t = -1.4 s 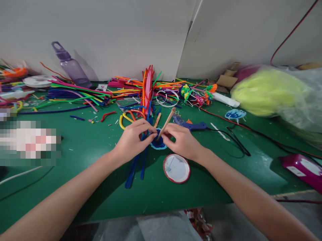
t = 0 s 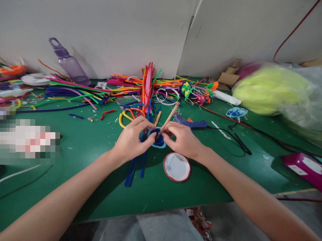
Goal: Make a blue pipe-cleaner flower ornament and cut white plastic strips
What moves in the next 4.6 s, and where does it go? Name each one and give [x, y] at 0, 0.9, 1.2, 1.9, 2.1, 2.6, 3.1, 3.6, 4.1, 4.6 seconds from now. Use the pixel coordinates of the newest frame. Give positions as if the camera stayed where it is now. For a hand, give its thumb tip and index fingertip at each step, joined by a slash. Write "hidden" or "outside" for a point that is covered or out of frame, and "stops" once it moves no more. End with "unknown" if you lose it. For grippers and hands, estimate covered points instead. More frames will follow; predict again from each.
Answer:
wooden stick: [168, 120] [158, 117] [158, 118] [161, 122] [160, 121] [159, 118] [158, 120] [158, 122] stops
left hand: [154, 133]/[156, 130] [159, 129]/[157, 132] [158, 128]/[160, 133] [160, 131]/[162, 133] [159, 131]/[161, 133] [159, 129]/[160, 133] [156, 128]/[158, 132] [157, 129]/[159, 133] [157, 130]/[159, 134] [157, 133]/[160, 132]
right hand: [163, 134]/[162, 137] [169, 129]/[165, 131] [164, 134]/[163, 130] [159, 137]/[163, 131] [161, 136]/[164, 131] [158, 137]/[164, 130] [175, 119]/[183, 116] [173, 121]/[180, 117] [171, 121]/[170, 124] [177, 120]/[168, 121]

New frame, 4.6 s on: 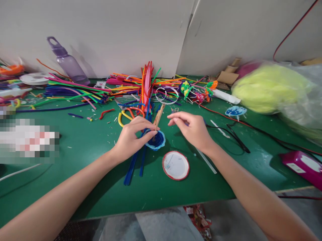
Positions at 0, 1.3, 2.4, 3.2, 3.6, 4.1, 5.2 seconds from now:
wooden stick: [158, 121] [168, 126] [165, 125] [163, 122] stops
short white plastic strip: hidden hidden hidden hidden [169, 147] [161, 137] [161, 138]
left hand: [156, 132]/[159, 131] [155, 132]/[156, 129] [160, 139]/[162, 136] stops
right hand: [175, 119]/[167, 120] [162, 130]/[161, 133] [160, 131]/[157, 132] [174, 156]/[176, 161] [178, 146]/[180, 152] [166, 140]/[168, 145] [168, 140]/[171, 146]

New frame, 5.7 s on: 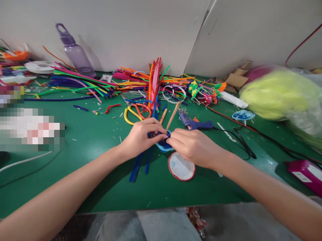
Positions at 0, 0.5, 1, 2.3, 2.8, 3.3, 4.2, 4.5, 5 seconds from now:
wooden stick: [172, 118] [171, 119] [171, 118] [171, 123] [168, 118] [169, 121] [164, 123] [164, 123] [180, 125]
left hand: [166, 135]/[166, 134] [166, 135]/[166, 134] [166, 135]/[167, 135] [165, 136]/[168, 137] [164, 135]/[166, 136] [164, 137]/[167, 137] [161, 138]/[164, 140] [165, 138]/[167, 134] [159, 130]/[164, 130]
right hand: [172, 141]/[173, 146] [175, 141]/[175, 147] [173, 139]/[174, 145] [173, 140]/[172, 143] [170, 139]/[170, 143] [169, 136]/[168, 139] [169, 135]/[170, 138] [170, 137]/[170, 141] [172, 137]/[170, 140]

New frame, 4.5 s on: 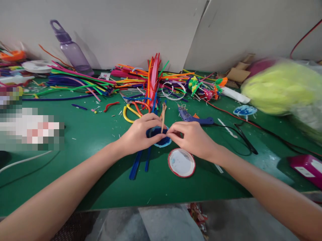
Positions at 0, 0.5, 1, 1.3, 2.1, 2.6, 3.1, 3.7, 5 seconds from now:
blue pipe-cleaner flower: [161, 137] [165, 137] [161, 143] [160, 144] stops
wooden stick: [163, 120] [180, 121] [171, 131] [172, 137] [167, 135] [169, 134] [172, 135] stops
left hand: [164, 135]/[166, 131] [158, 127]/[164, 128] [157, 131]/[165, 131] [158, 132]/[166, 133] [163, 134]/[160, 128] stops
right hand: [169, 134]/[169, 138] [172, 134]/[170, 138] [166, 134]/[165, 139] [164, 136]/[163, 141] [161, 137]/[159, 142] [161, 138]/[159, 143] [161, 139]/[161, 144] [166, 139]/[167, 144] [171, 146]/[170, 149]

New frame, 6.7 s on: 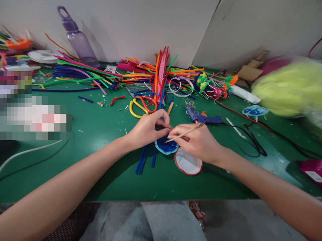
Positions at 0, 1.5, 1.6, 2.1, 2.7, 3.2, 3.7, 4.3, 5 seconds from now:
blue pipe-cleaner flower: [167, 143] [166, 140] [167, 140] [166, 140] [181, 127] [181, 126] [176, 130] stops
wooden stick: [184, 133] [177, 125] [176, 122] [175, 122] [194, 102] [194, 103] [186, 117] stops
left hand: [169, 131]/[167, 126] [171, 129]/[167, 125] [171, 130]/[166, 126] [170, 129]/[166, 125] [171, 116]/[176, 114] [170, 115]/[174, 115] [175, 143]/[175, 118] [174, 141]/[174, 122] [174, 141]/[174, 121]
right hand: [172, 135]/[170, 140] [171, 137]/[171, 131] [169, 132]/[170, 134] [168, 130]/[169, 137] [185, 107]/[186, 113] [184, 108]/[187, 115] [177, 119]/[179, 126] stops

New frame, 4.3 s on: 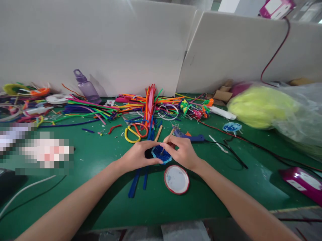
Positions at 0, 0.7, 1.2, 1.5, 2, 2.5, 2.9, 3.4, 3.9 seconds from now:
left hand: [163, 163]/[163, 145] [163, 163]/[163, 145] [163, 164]/[163, 143] [160, 149]/[160, 140] [161, 152]/[161, 142] [157, 148]/[161, 145] stops
right hand: [162, 144]/[164, 149] [162, 145]/[164, 149] [163, 144]/[164, 146] [163, 143]/[164, 147] [163, 144]/[164, 148] [162, 146]/[163, 150] [162, 146]/[162, 150] [162, 147]/[162, 150] [166, 145]/[163, 142]

